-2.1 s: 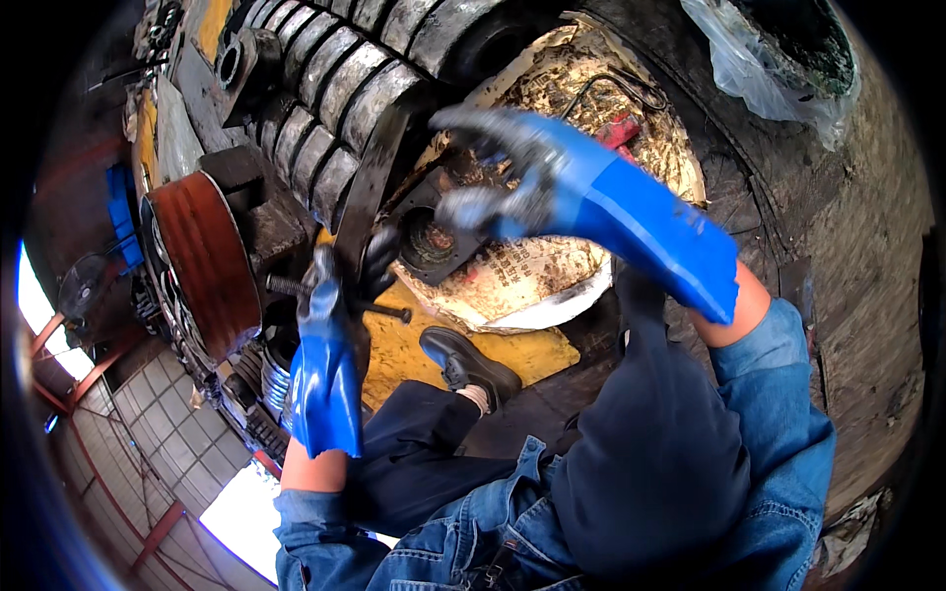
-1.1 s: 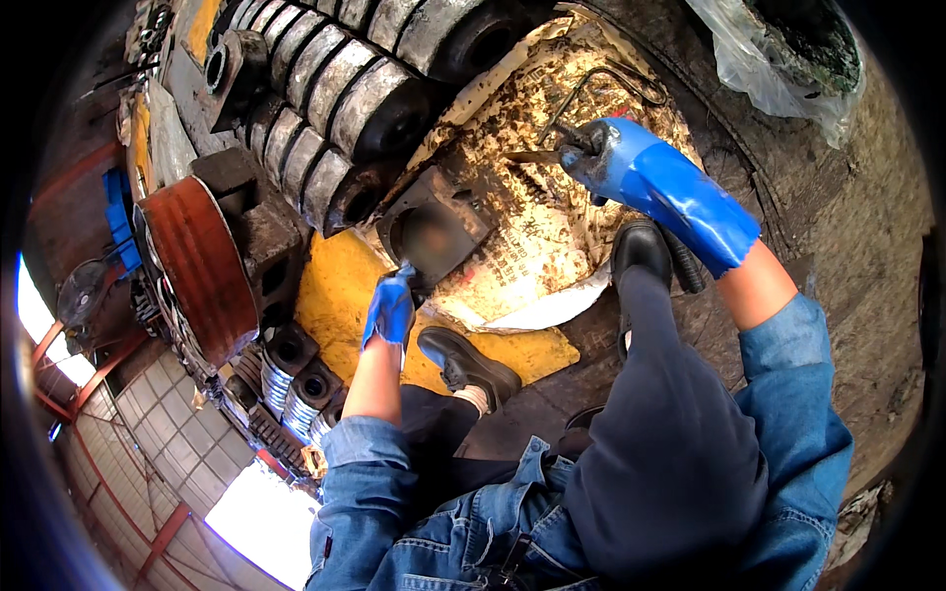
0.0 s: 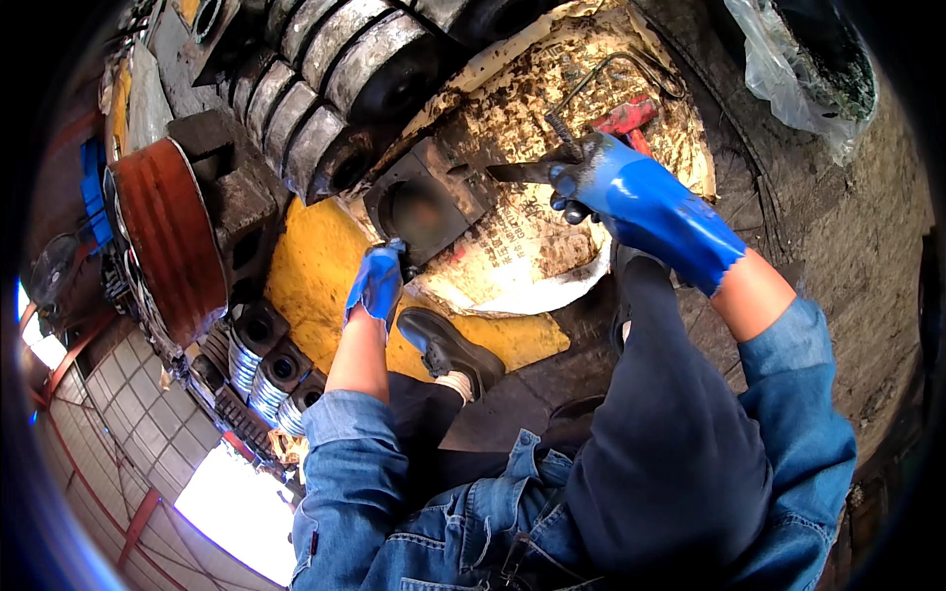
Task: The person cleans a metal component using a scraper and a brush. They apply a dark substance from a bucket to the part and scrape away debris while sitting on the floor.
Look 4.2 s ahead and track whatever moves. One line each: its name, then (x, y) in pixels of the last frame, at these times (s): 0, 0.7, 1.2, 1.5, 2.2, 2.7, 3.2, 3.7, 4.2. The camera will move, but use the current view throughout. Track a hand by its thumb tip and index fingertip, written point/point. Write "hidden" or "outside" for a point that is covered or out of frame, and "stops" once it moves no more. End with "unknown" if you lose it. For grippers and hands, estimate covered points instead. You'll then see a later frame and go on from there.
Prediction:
flat metal scraper with bolt crossbar: (535, 173) (517, 193) (510, 164) (509, 173) (643, 69) (829, 160) hidden (496, 275) (487, 242)
left hand: (398, 241)/(409, 241) (398, 238)/(408, 238) (394, 240)/(406, 240) (398, 238)/(413, 238) (396, 240)/(408, 240) (336, 261)/(354, 258) (161, 429)/(167, 369) (221, 328)/(220, 310) (231, 327)/(231, 312)
right hand: (546, 176)/(548, 177) (544, 233)/(535, 221) (535, 179)/(531, 172) (523, 189)/(532, 190) (719, 113)/(686, 95) (838, 199)/(835, 217) unknown

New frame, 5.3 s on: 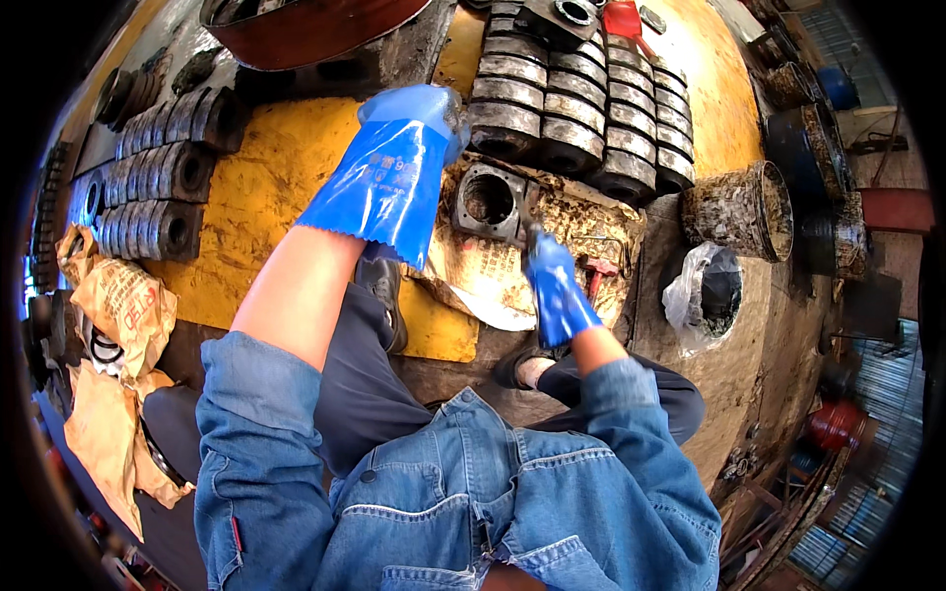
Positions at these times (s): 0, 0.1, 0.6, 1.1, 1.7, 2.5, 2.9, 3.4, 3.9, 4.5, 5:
flat metal scraper with bolt crossbar: (534, 236) (528, 260) (551, 220) (490, 243) (503, 192) (630, 201) (723, 319) (688, 367) (566, 203) (523, 189) (539, 196)
left hand: (465, 125)/(446, 117) (476, 125)/(458, 116) (476, 125)/(461, 119) (459, 120)/(439, 113) (447, 126)/(426, 116) (470, 126)/(455, 120) (484, 136)/(466, 131) (479, 137)/(461, 129) (475, 142)/(455, 129) (439, 160)/(432, 148) (450, 162)/(454, 152)
right hand: (533, 243)/(538, 241) (535, 289)/(541, 287) (553, 234)/(554, 214) (506, 285)/(497, 251) (494, 221)/(508, 202) (633, 219)/(629, 210) (726, 336)/(723, 329) (705, 354)/(704, 349) (581, 196)/(576, 197) (528, 183)/(539, 182) (552, 185)/(552, 190)

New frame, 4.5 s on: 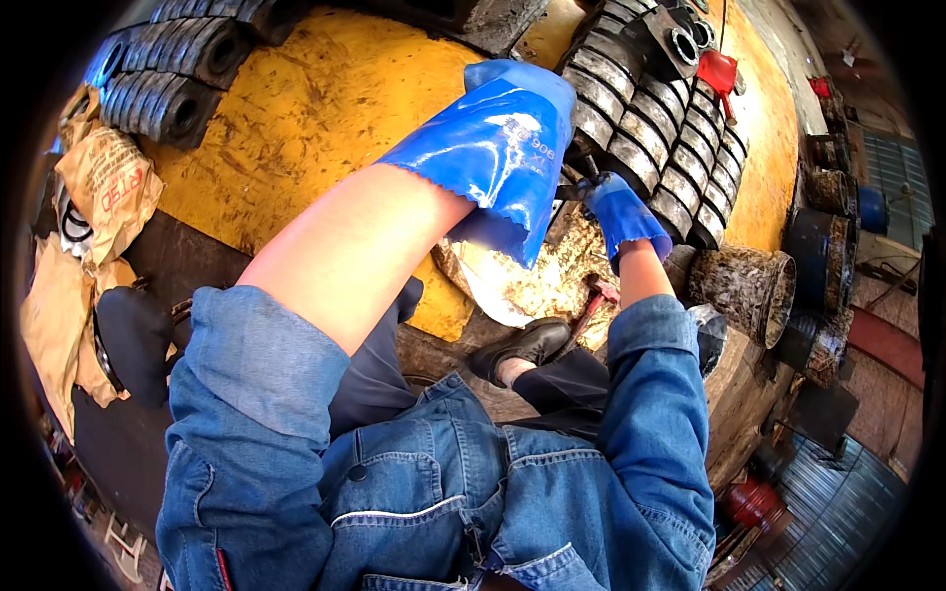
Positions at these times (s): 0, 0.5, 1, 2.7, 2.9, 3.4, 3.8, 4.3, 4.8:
flat metal scraper with bolt crossbar: (573, 191) (590, 206) (630, 228) (573, 203) (558, 191) (572, 187) (587, 206) (562, 214) (572, 193)
left hand: (529, 139)/(525, 121) (539, 146)/(545, 136) (524, 140)/(526, 115) (552, 125)/(534, 104) (531, 127)/(512, 107) (538, 136)/(518, 119) (555, 134)/(542, 114) (554, 146)/(545, 126) (544, 145)/(527, 124)
right hand: (581, 188)/(591, 190) (608, 203)/(605, 207) (676, 242)/(674, 235) (597, 229)/(584, 210) (585, 210)/(572, 196) (600, 201)/(595, 195) (594, 216)/(595, 210) (595, 209)/(588, 216) (572, 182)/(574, 183)

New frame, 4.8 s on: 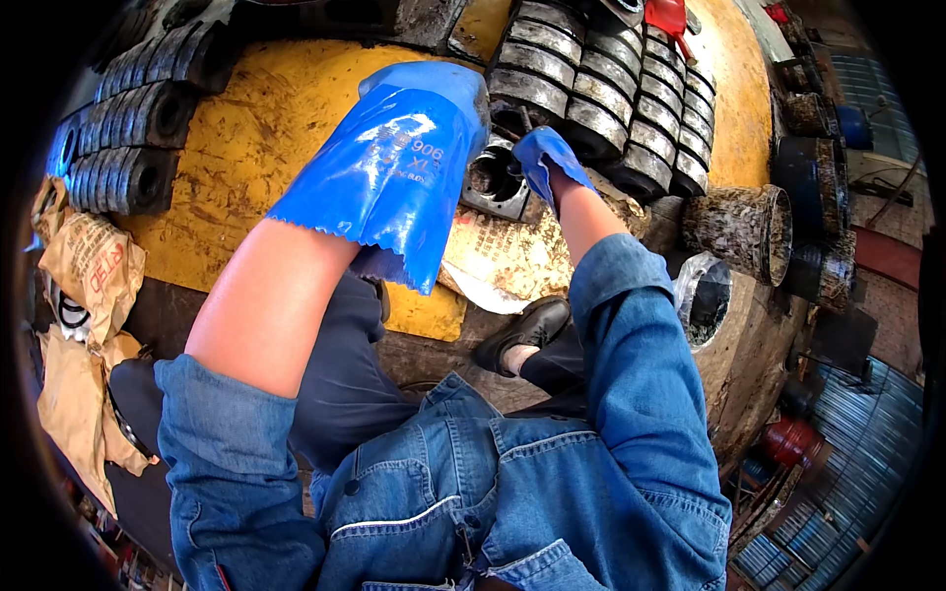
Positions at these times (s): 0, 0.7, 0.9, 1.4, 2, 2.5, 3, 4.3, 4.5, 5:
flat metal scraper with bolt crossbar: (517, 165) (493, 164) (486, 176) (557, 169) (699, 319) (677, 294) (697, 309) (531, 160) (530, 167) (512, 189)
left hand: (461, 130)/(441, 115) (469, 125)/(452, 109) (471, 135)/(459, 114) (476, 121)/(453, 112) (487, 129)/(473, 116) (478, 133)/(463, 117) (488, 123)/(468, 117) (443, 114)/(437, 93) (459, 124)/(455, 97) (480, 120)/(457, 110)
right hand: (515, 155)/(517, 155) (499, 167)/(495, 160) (511, 184)/(495, 180) (563, 177)/(547, 170) (697, 337)/(696, 332) (668, 306)/(669, 304) (681, 303)/(681, 300) (525, 183)/(523, 201) (519, 194)/(517, 206) (539, 196)/(534, 186)

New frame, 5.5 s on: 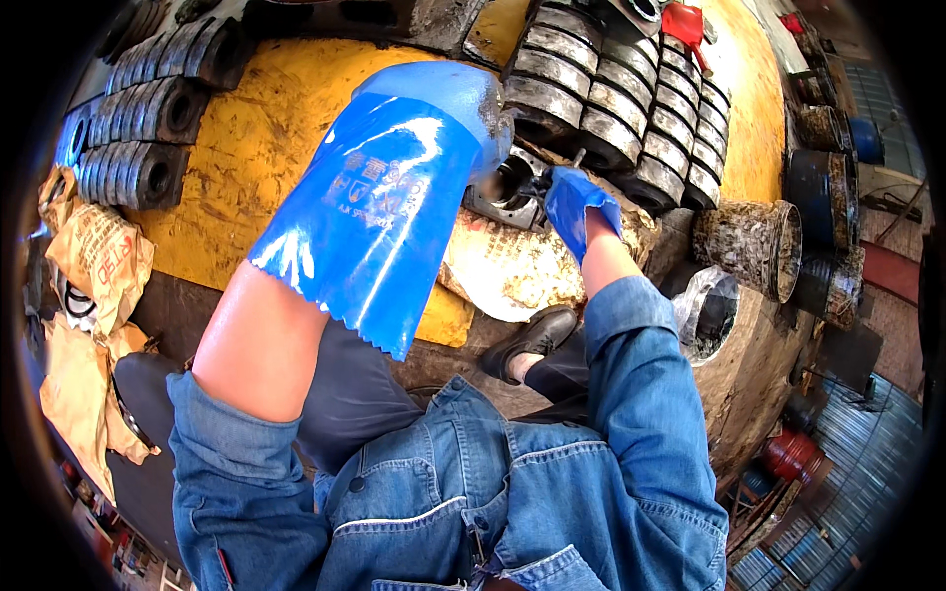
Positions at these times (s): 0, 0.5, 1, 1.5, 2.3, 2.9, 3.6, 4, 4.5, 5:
flat metal scraper with bolt crossbar: (534, 186) (512, 177) (516, 189) (533, 175) (529, 204) (497, 211) (729, 308) (698, 368) (674, 359) (709, 268)
left hand: (511, 132)/(483, 113) (520, 136)/(497, 110) (499, 142)/(479, 117) (494, 147)/(474, 120) (498, 138)/(480, 117) (487, 147)/(464, 124) (522, 132)/(501, 117) (533, 158)/(515, 145) (523, 152)/(510, 134) (516, 120)/(493, 102)
right hand: (551, 186)/(551, 197) (522, 181)/(524, 176) (544, 195)/(523, 188) (548, 196)/(547, 190) (557, 217)/(548, 218) (505, 228)/(502, 227) (737, 335)/(729, 332) (693, 376)/(688, 373) (671, 374)/(673, 367) (709, 309)/(703, 306)

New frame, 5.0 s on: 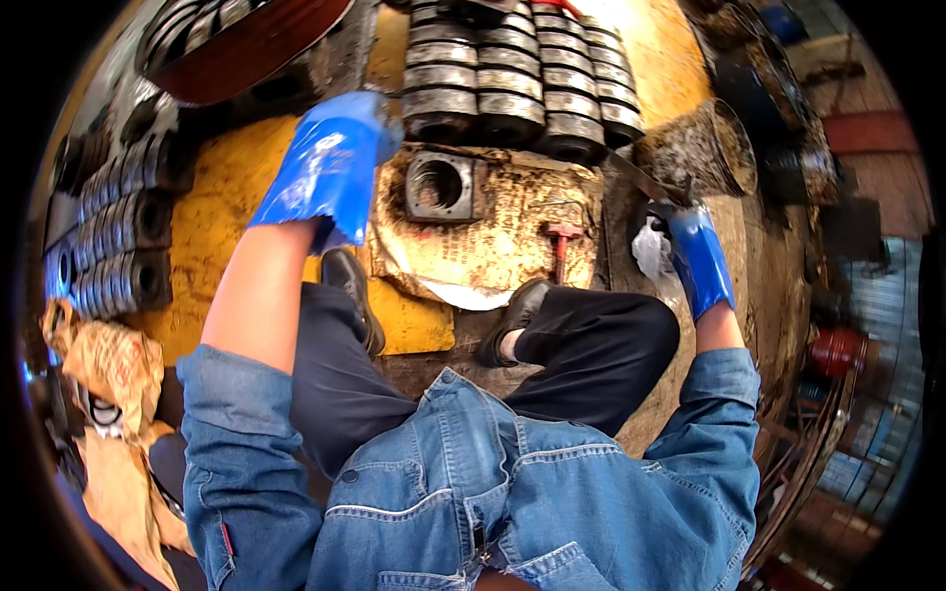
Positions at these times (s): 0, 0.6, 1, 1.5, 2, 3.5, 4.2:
flat metal scraper with bolt crossbar: (647, 183) (466, 185) (439, 181) (450, 182) (471, 182) (429, 179) (643, 189)
left hand: (392, 123)/(374, 119) (350, 141)/(334, 141) (372, 133)/(354, 131) (368, 147)/(352, 146) (373, 152)/(359, 146) (375, 152)/(364, 147) (389, 134)/(375, 135)
right hand: (665, 221)/(659, 222) (477, 188)/(478, 180) (462, 170)/(464, 169) (460, 188)/(456, 184) (459, 186)/(466, 182) (447, 184)/(446, 178) (658, 207)/(651, 203)

